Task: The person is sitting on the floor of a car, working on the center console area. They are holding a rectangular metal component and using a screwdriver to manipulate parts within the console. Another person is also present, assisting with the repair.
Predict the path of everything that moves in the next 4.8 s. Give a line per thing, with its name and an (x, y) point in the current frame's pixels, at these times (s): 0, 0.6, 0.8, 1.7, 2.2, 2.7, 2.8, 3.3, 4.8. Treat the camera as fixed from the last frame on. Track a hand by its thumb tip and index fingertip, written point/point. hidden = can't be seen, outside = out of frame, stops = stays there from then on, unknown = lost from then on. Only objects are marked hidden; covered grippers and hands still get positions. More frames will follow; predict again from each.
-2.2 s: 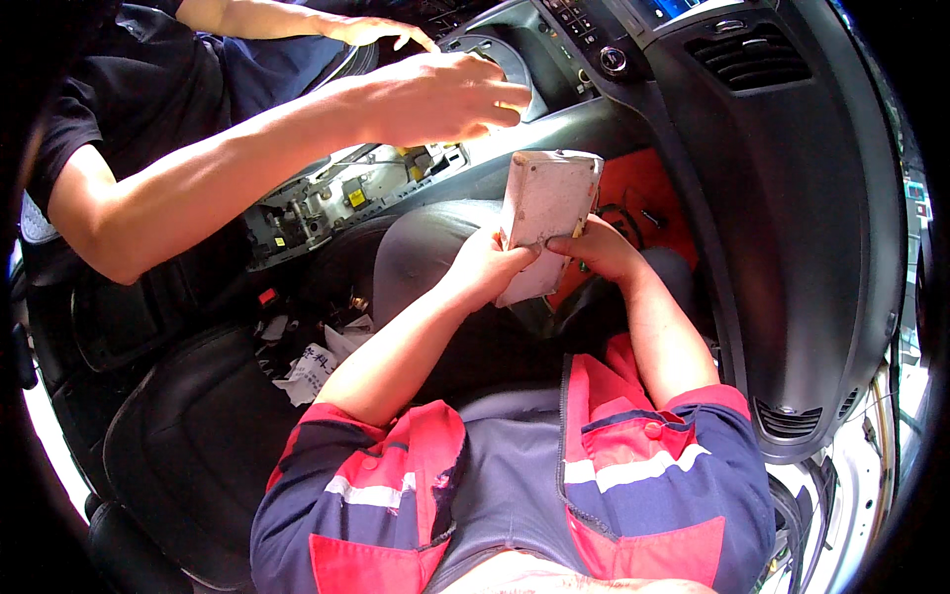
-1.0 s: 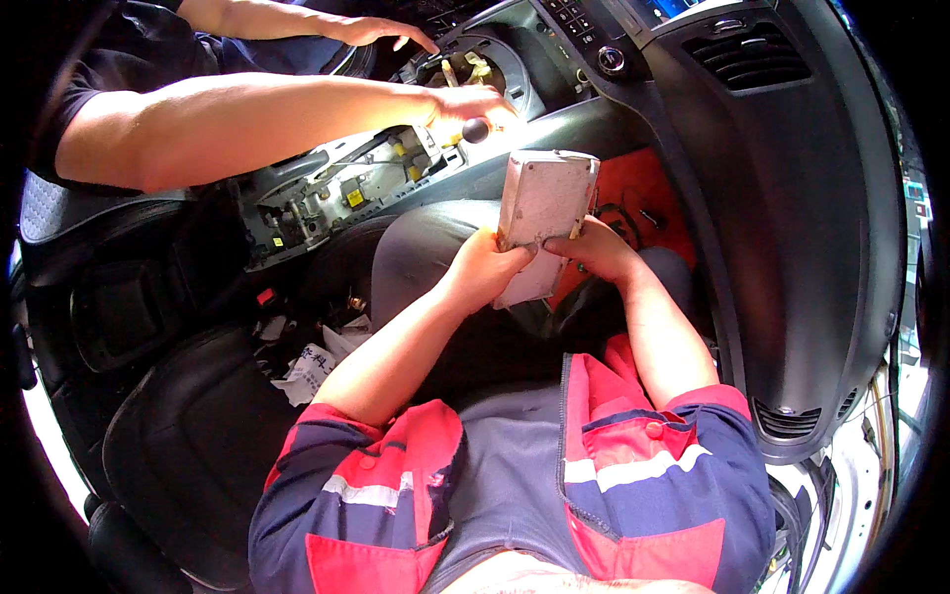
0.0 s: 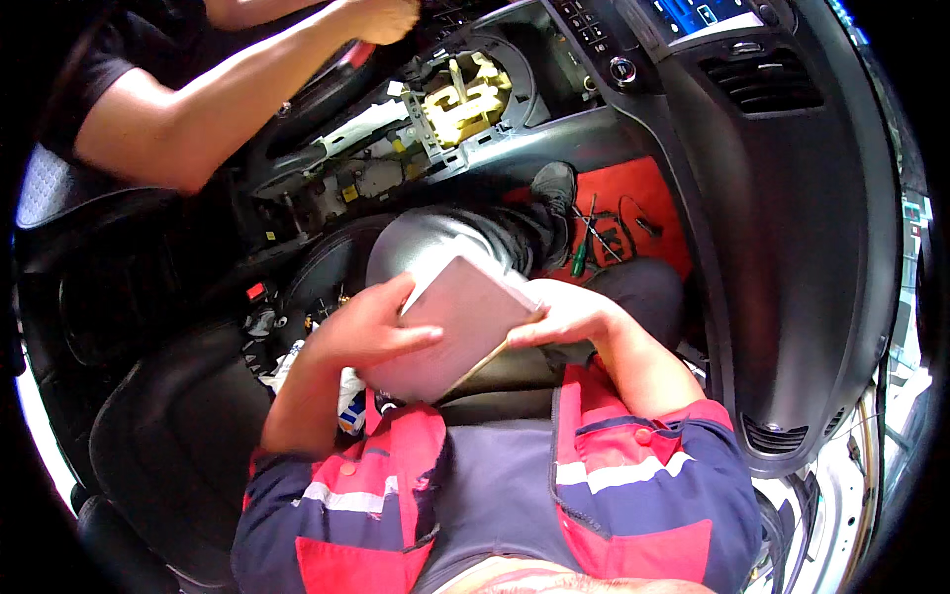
rectangular silver metal module: (450, 324) (439, 302) stops
black plastic console tray with sockets and wiring: (552, 67) (552, 67) (552, 67) (545, 63) (534, 63) (540, 77) (541, 78) (541, 74) (527, 53)
left hand: (439, 327)/(425, 295) (501, 231)/(470, 204) (543, 113)/(511, 116) (523, 90)/(519, 118) (517, 90)/(522, 121) (543, 111)/(523, 121) (546, 110)/(524, 119) (554, 112)/(529, 118) (529, 113)/(524, 114)
right hand: (507, 341)/(490, 323) (505, 257)/(506, 259) (532, 171)/(541, 154) (528, 89)/(546, 69) (507, 77)/(528, 44) (490, 43)/(494, 21) (495, 45)/(498, 18) (503, 50)/(495, 30) (511, 76)/(540, 76)

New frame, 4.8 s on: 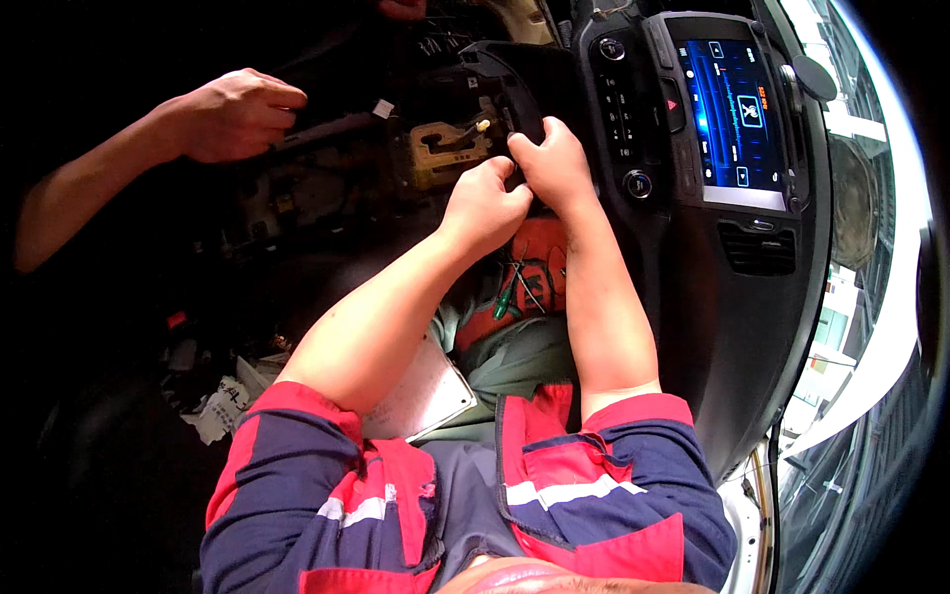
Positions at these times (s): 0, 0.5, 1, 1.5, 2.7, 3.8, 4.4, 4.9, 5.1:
black plastic console tray with sockets and wiring: (542, 119) (533, 122) (548, 150) (517, 218) (558, 267) (543, 267) stops
left hand: (524, 186)/(514, 180) (512, 195)/(504, 198) (490, 201)/(501, 216) (487, 159)/(497, 173) (520, 270)/(524, 233) (516, 236)/(488, 240) (529, 208)/(527, 210) (539, 214)/(529, 223) (540, 220)/(529, 231)
right hand: (513, 136)/(536, 138) (503, 152)/(529, 141) (518, 177)/(543, 174) (470, 276)/(505, 253) (569, 295)/(594, 263) (598, 305)/(608, 300) (588, 307)/(597, 293) stops

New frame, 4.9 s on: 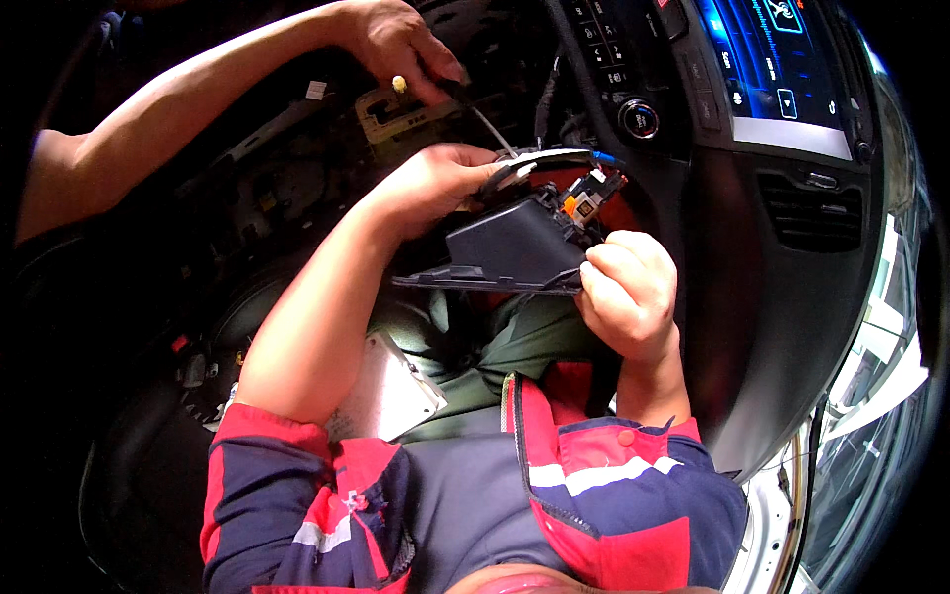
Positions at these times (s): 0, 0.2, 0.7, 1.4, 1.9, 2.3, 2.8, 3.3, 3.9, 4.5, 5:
black plastic console tray with sockets and wiring: (508, 247) (509, 246) (512, 252) (506, 237) (505, 239) (505, 241) (508, 247) (498, 247) (500, 255) (486, 245) (563, 302)
left hand: (519, 173)/(513, 183) (521, 180)/(515, 193) (522, 179)/(519, 189) (519, 165)/(513, 179) (531, 167)/(520, 189) (530, 168)/(523, 186) (536, 172)/(524, 185) (524, 174)/(520, 176) (507, 191)/(491, 206) (490, 186)/(486, 197) (499, 274)/(493, 268)
right hand: (584, 290)/(590, 273) (581, 287)/(591, 272) (585, 282)/(593, 273) (591, 275)/(588, 238) (542, 286)/(577, 240) (541, 286)/(579, 243) (544, 286)/(582, 250) (534, 291)/(572, 247) (528, 300)/(565, 270) (551, 271)/(556, 260) (603, 325)/(606, 324)

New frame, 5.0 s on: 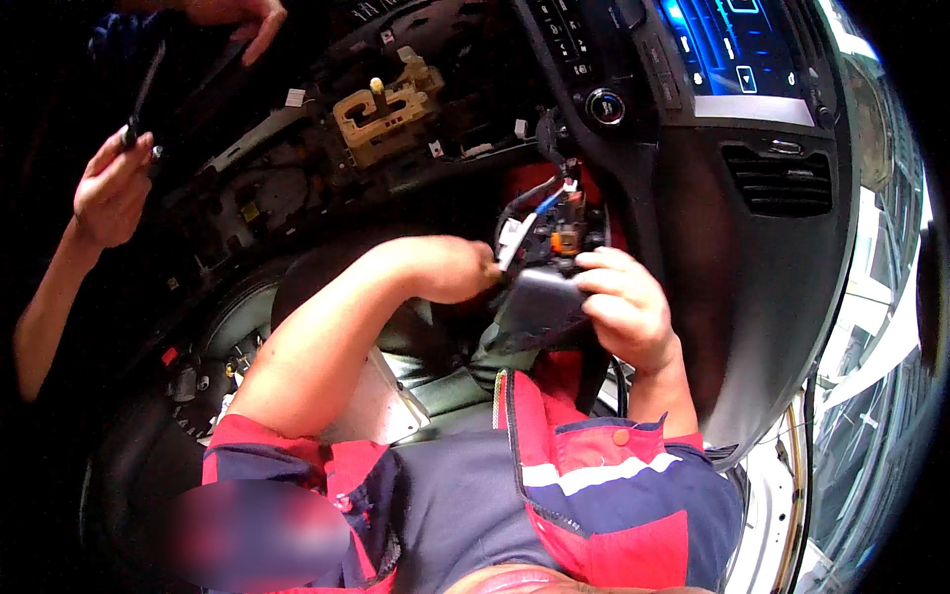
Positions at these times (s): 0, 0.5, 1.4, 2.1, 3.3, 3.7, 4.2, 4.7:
black plastic console tray with sockets and wiring: (546, 290) (532, 232) (557, 259) (553, 293) (536, 295) (538, 293) (535, 297) (531, 290)
left hand: (482, 267)/(476, 263) (514, 219)/(506, 191) (551, 186)/(542, 202) (530, 174)/(531, 157) (529, 180)/(526, 178) (523, 180)/(524, 178) (524, 184)/(525, 181) (535, 198)/(524, 182)
right hand: (587, 309)/(590, 307) (463, 293)/(464, 285) (507, 298)/(602, 222) (644, 299)/(608, 225) (645, 289)/(599, 235) (642, 285)/(599, 233) (631, 293)/(630, 247) (532, 165)/(544, 180)

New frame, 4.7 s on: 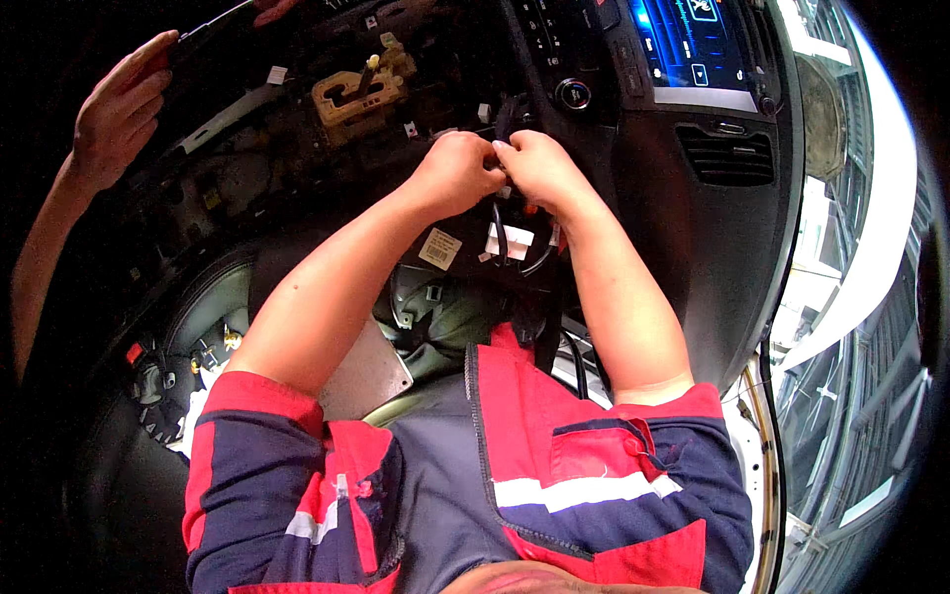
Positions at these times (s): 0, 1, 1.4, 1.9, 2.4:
black plastic console tray with sockets and wiring: (497, 264) (484, 270) (487, 273) (567, 353) (188, 473)
left hand: (501, 178)/(490, 163) (478, 180)/(468, 175) (477, 188)/(467, 187) (361, 137)/(355, 133) (243, 523)/(202, 440)
right hand: (498, 148)/(507, 163) (536, 154)/(538, 137) (552, 275)/(565, 246) (620, 347)/(611, 325) (319, 542)/(292, 558)

